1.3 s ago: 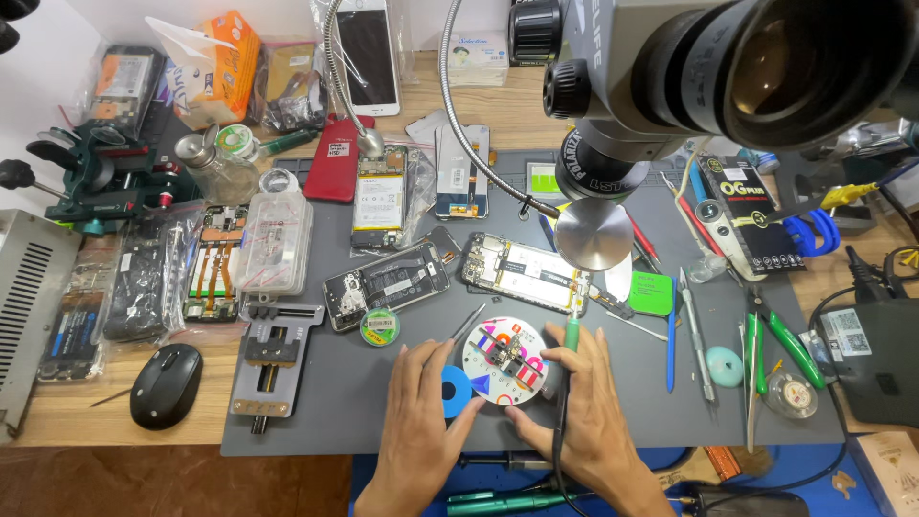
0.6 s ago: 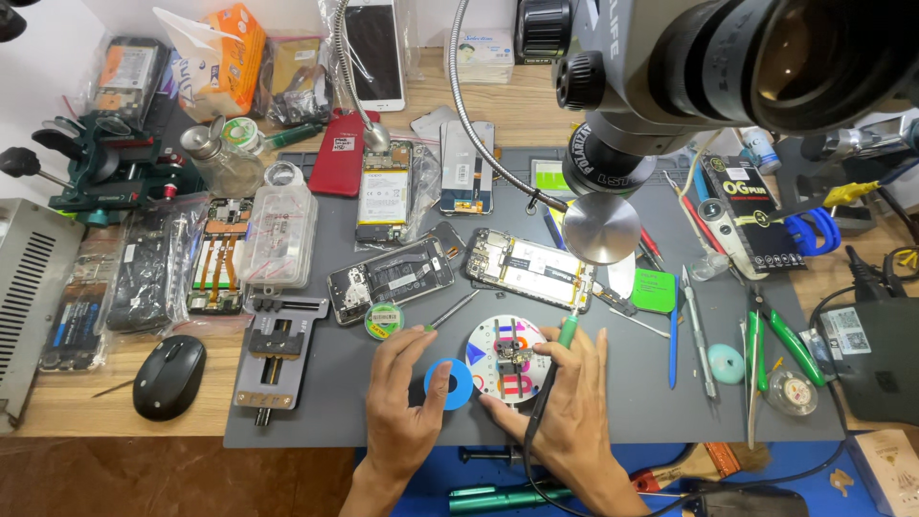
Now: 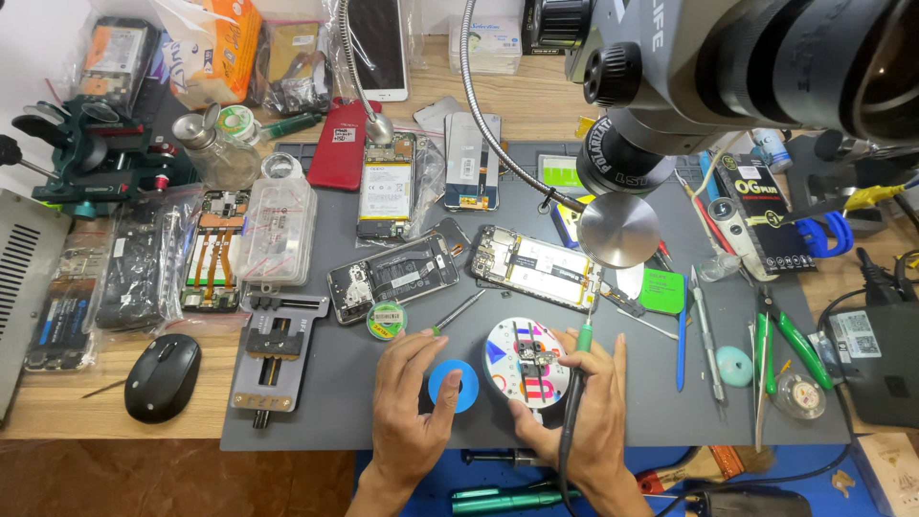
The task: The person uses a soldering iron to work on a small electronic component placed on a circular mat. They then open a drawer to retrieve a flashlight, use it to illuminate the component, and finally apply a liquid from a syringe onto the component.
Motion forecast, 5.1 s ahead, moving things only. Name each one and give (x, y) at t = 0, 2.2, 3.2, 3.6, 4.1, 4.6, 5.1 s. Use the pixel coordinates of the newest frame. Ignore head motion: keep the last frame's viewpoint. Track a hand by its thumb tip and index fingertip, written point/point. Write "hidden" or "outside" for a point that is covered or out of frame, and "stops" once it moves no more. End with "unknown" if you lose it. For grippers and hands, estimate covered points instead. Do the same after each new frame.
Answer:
soldering iron with green grip: (579, 371) outside hidden hidden hidden hidden hidden
small blue spool: (452, 386) (459, 384) (466, 396) (483, 395) stops
syringe with black plunger: (498, 457) hidden (559, 466) (655, 462) (682, 403) (735, 362) (762, 410)
gooseneck lamp with round metal head: (620, 230) (620, 230) (620, 230) (620, 230) (620, 230) (620, 230) (601, 244)
left hand: (452, 372)/(445, 343) (427, 349)/(419, 329) (450, 378)/(450, 355) (509, 408)/(479, 341) (533, 404)/(505, 328) (505, 343)/(486, 337) (549, 216)/(548, 189)
right hand: (515, 404)/(563, 367) outside (522, 485)/(496, 451) (644, 476)/(641, 454) (823, 440)/(693, 431) (686, 335)/(690, 323) (713, 365)/(709, 362)

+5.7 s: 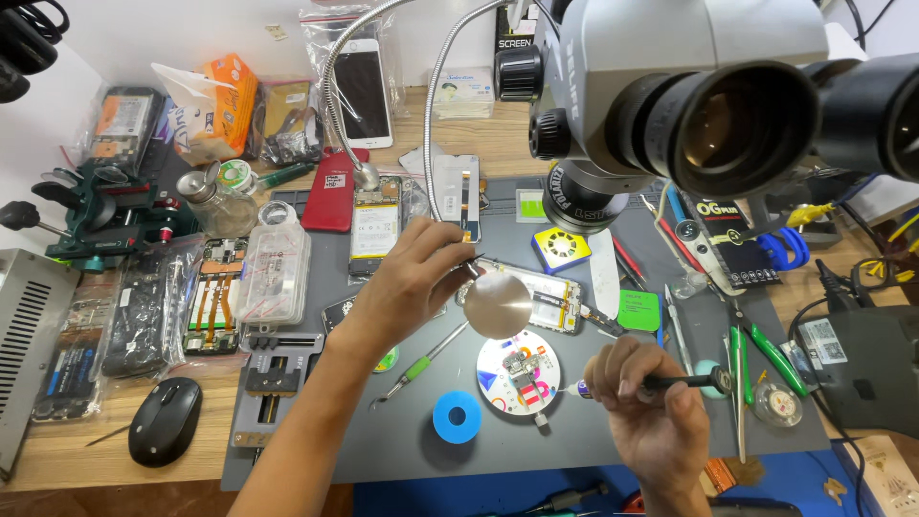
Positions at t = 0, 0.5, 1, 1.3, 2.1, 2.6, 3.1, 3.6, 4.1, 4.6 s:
round white circuit board holder: (518, 372) (518, 372) (514, 371) (519, 374) (500, 368) stops
syringe with black plunger: (646, 383) (615, 392) (628, 393) (635, 402) (591, 376) (585, 375) stops
left hand: (471, 268)/(470, 252) (472, 267)/(478, 241) (511, 416)/(485, 345) (521, 414)/(495, 344) (523, 411)/(465, 352) (517, 408)/(468, 350) stops
right hand: (679, 388)/(628, 401) (681, 401)/(616, 417) (710, 414)/(639, 420) (723, 426)/(647, 429) (668, 377)/(608, 400) (660, 377)/(605, 394) (653, 379)/(603, 396) (651, 380)/(604, 395) (649, 379)/(604, 396) (652, 376)/(607, 389)

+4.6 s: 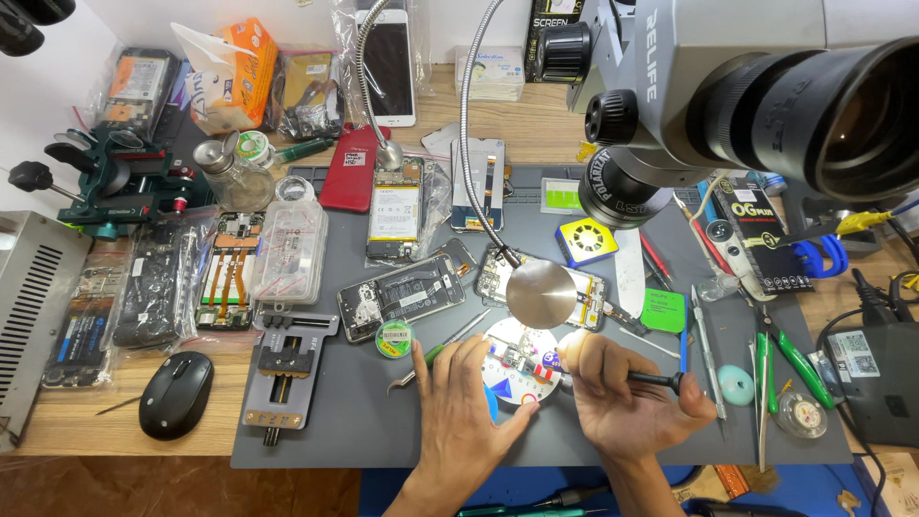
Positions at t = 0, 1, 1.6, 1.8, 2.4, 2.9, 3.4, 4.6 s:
round white circuit board holder: (520, 362) (520, 361) (521, 358) (521, 358) (520, 359) (525, 379) (535, 393) (521, 362)
small blue spool: (492, 405) (492, 405) (476, 405) (461, 404) (460, 425) (459, 440) (462, 455) hidden
syringe with black plunger: (610, 372) (618, 376) (596, 463) (591, 483) hidden hidden hidden hidden
left hand: (533, 401)/(489, 343) (533, 400)/(489, 341) (505, 411)/(470, 362) (472, 417)/(464, 369) (475, 398)/(479, 395) (479, 414)/(487, 414) (487, 438)/(495, 443) (477, 395)/(481, 387)
right hand: (689, 381)/(635, 390) (703, 386)/(642, 396) outside (526, 514)/(528, 487) (508, 402)/(553, 340) (498, 407)/(564, 343) (517, 426)/(526, 395) (512, 401)/(551, 332)

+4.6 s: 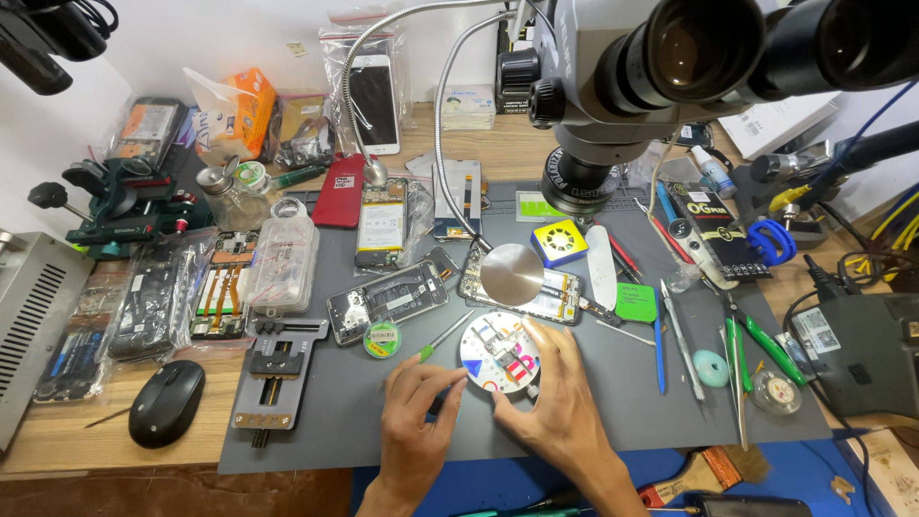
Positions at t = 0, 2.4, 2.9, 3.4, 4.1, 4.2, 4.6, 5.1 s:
soldering iron with green grip: hidden outside (633, 407) (577, 401) (563, 403) stops
small blue spool: hidden hidden (446, 380) (455, 373) hidden hidden hidden (473, 367)
right hand: (496, 392)/(527, 320) outside (583, 389)/(591, 374) (543, 388)/(548, 371) (532, 391)/(534, 375) stops

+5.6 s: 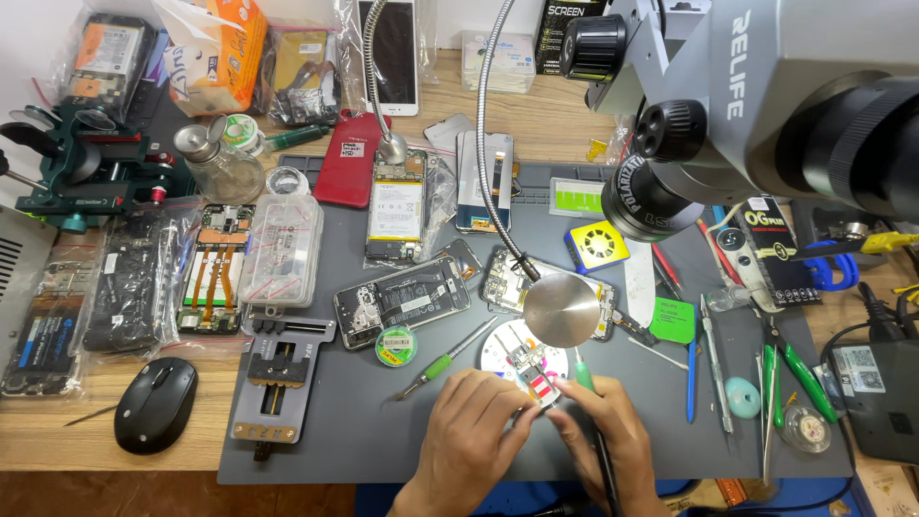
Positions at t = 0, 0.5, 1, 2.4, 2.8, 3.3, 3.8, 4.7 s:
soldering iron with green grip: (593, 416) (597, 424) (628, 428) (597, 430) stops
left hand: (532, 400)/(524, 408) (522, 408)/(512, 417) (512, 382)/(505, 385) stops
right hand: (559, 415)/(562, 389) (569, 413)/(564, 404) (595, 410)/(596, 387) (564, 411)/(569, 394) stops

